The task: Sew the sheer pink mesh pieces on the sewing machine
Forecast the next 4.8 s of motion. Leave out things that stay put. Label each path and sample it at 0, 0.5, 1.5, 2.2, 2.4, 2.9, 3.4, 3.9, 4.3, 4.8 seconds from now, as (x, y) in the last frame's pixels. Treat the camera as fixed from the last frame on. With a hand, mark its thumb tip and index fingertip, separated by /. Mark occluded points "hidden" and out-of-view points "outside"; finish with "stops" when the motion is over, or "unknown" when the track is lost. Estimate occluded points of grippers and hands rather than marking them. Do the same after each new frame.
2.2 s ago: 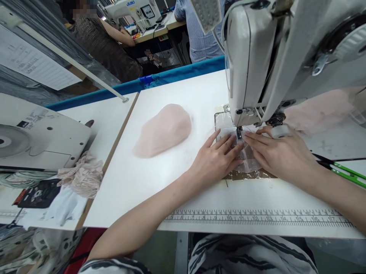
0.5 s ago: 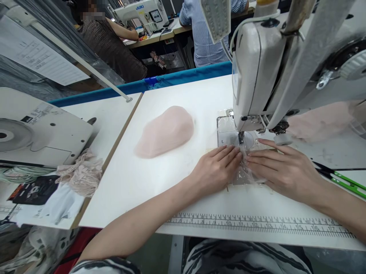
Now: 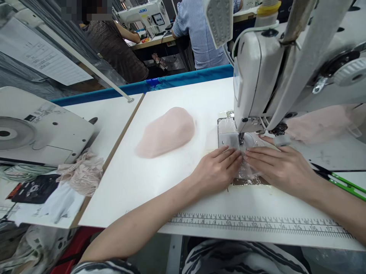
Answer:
sheer pink mesh piece: (243, 158) (239, 149) (235, 141) (232, 136) (230, 133) (228, 138) (242, 168) (247, 176) (246, 179) (246, 197)
left hand: (238, 168)/(243, 157) (235, 160)/(241, 149) (243, 165)/(240, 149) (242, 160)/(238, 142) (243, 158)/(237, 140) (243, 169)/(238, 162) (233, 163)/(225, 155) (242, 160)/(237, 165) (245, 159)/(236, 165) (247, 177)/(241, 169)
right hand: (257, 160)/(245, 160) (254, 159)/(244, 158) (258, 155)/(245, 151) (258, 152)/(245, 147) (258, 151)/(247, 146) (260, 158)/(241, 150) (261, 170)/(264, 187) (254, 162)/(245, 151) (250, 166)/(254, 168) (245, 170)/(251, 175)

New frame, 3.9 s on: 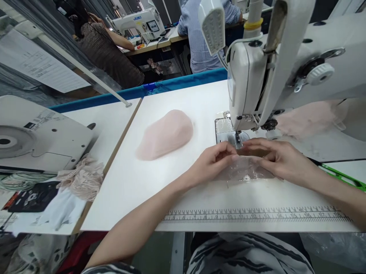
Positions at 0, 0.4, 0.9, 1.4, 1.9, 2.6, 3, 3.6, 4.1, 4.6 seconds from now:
sheer pink mesh piece: (245, 170) (243, 173) (244, 190) (248, 195) (246, 189) (243, 174) (243, 174) (245, 174) (253, 174) (246, 183)
left hand: (239, 155)/(235, 161) (242, 155)/(234, 161) (244, 172)/(239, 165) (243, 174)/(239, 165) (240, 165)/(246, 170) (239, 162)/(243, 158) (240, 163)/(242, 160) (241, 162)/(238, 164) (245, 169)/(245, 171) (240, 167)/(239, 165)
right hand: (251, 158)/(242, 148) (247, 160)/(251, 163) (242, 165)/(249, 170) (248, 166)/(247, 165) (249, 164)/(250, 169) (251, 164)/(248, 161) (251, 165)/(247, 161) (252, 164)/(246, 163) (262, 177)/(252, 181) (248, 158)/(246, 161)

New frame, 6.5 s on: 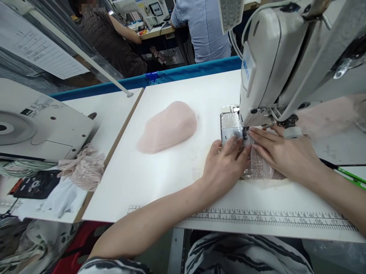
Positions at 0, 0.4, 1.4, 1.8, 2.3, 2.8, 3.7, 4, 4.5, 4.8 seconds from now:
sheer pink mesh piece: (259, 161) (259, 161) (261, 146) (260, 151) (253, 158) (252, 154) (247, 147) (248, 146) (247, 144) (247, 142)
left hand: (248, 157)/(249, 145) (249, 155)/(249, 143) (239, 145)/(245, 153) (249, 149)/(250, 160) (243, 169)/(251, 161) (241, 161)/(249, 154) (243, 160)/(246, 151) (244, 159)/(247, 151) (243, 157)/(247, 149) (243, 156)/(246, 147)

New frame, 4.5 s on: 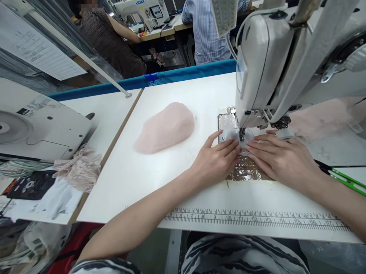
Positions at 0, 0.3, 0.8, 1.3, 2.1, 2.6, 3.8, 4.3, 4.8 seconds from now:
sheer pink mesh piece: (244, 145) (243, 144) (243, 141) (242, 141) (248, 156) (240, 151) (242, 149) (241, 148) (235, 146)
left hand: (239, 158)/(244, 150) (239, 157)/(242, 148) (240, 155)/(243, 146) (241, 157)/(242, 144) (235, 150)/(230, 143) (238, 151)/(239, 142) (248, 165)/(244, 144) (250, 167)/(244, 144) (244, 164)/(240, 163)
right hand: (253, 153)/(249, 147) (252, 151)/(248, 145) (254, 149)/(248, 146) (251, 152)/(247, 143) (283, 143)/(262, 149) (262, 157)/(245, 156) (263, 149)/(247, 135) (262, 148)/(248, 138) (253, 159)/(244, 155)

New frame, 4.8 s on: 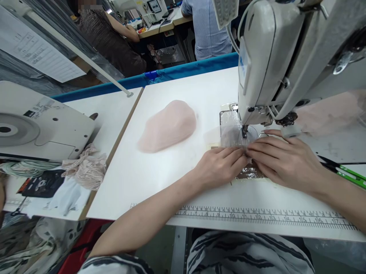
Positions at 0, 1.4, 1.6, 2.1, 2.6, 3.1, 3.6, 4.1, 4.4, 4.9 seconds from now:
sheer pink mesh piece: (237, 144) (237, 141) (237, 139) (237, 137) (236, 136) (236, 134) (235, 130) (230, 124) (228, 124) (210, 173)
left hand: (247, 162)/(243, 160) (243, 160)/(246, 147) (237, 159)/(243, 146) (243, 162)/(250, 152) (240, 160)/(247, 150) (246, 166)/(247, 154) (246, 161)/(244, 148) (241, 150)/(242, 139) (229, 139)/(232, 134) (196, 160)/(206, 172)
right hand: (257, 156)/(247, 153) (260, 150)/(247, 149) (258, 146)/(249, 147) (258, 156)/(252, 156) (257, 154)/(252, 152) (256, 153)/(251, 149) (255, 146)/(251, 143) (257, 147)/(251, 139) (260, 145)/(251, 138) (226, 183)/(231, 181)

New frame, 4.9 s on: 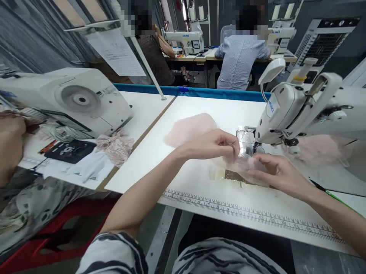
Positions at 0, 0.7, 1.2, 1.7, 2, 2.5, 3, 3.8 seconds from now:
sheer pink mesh piece: (238, 164) (208, 174) (204, 164) (195, 154) (198, 126) (198, 130) stops
left hand: (230, 153)/(235, 162) (190, 160)/(190, 162) (199, 146)/(204, 134) (175, 118)/(178, 131) (190, 104)/(190, 112) (189, 117)/(191, 115) (183, 119)/(184, 119) (264, 165)/(261, 169)
right hand: (247, 173)/(248, 176) (205, 148)/(206, 158) (206, 134)/(207, 138) (218, 124)/(216, 130) (213, 114)/(213, 119) (211, 121)/(214, 119) (230, 151)/(224, 145) (309, 135)/(314, 142)

